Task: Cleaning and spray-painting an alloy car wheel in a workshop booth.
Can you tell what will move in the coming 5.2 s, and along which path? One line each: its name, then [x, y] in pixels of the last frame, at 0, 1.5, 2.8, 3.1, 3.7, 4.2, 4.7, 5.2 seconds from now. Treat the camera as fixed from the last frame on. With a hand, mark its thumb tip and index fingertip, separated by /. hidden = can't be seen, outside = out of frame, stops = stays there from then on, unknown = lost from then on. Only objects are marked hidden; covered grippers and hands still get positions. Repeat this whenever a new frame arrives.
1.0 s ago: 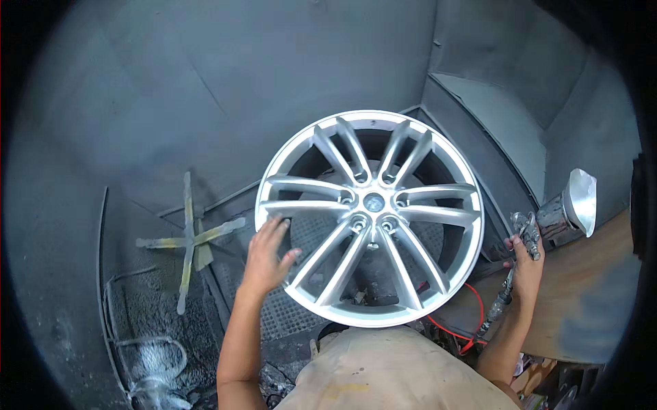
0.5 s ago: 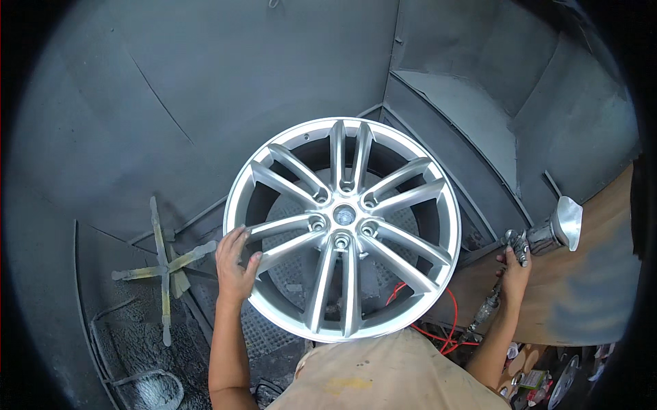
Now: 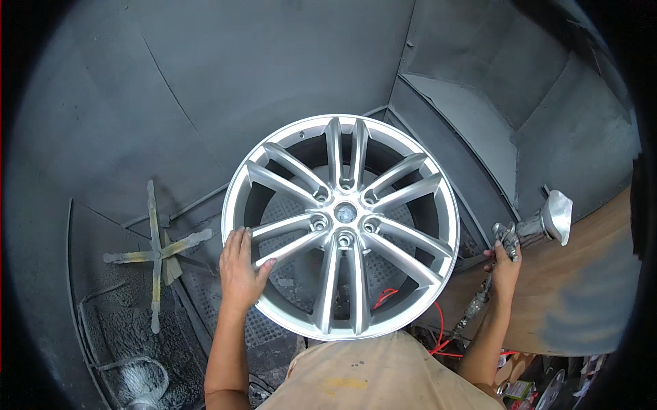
silver alloy car wheel: [345, 216] [322, 187] [344, 204] [367, 218] [382, 263] [377, 307] [376, 329] [378, 331]
paint spray gun with metal cup: [521, 234] [398, 116] [502, 216] [511, 270] [502, 321] [488, 344] [475, 365] [468, 367]
left hand: [269, 261]/[245, 231] [282, 258]/[258, 224] [299, 279]/[273, 242] [317, 293]/[290, 258] [344, 351]/[313, 322] [372, 403]/[383, 386] outside/[396, 400] outside/[373, 399]
right hand: [496, 242]/[503, 230] [384, 133]/[384, 132] [479, 228]/[489, 212] [489, 278]/[498, 263] [477, 331]/[492, 311] [461, 359]/[479, 336] [446, 382]/[462, 359] [439, 384]/[455, 361]

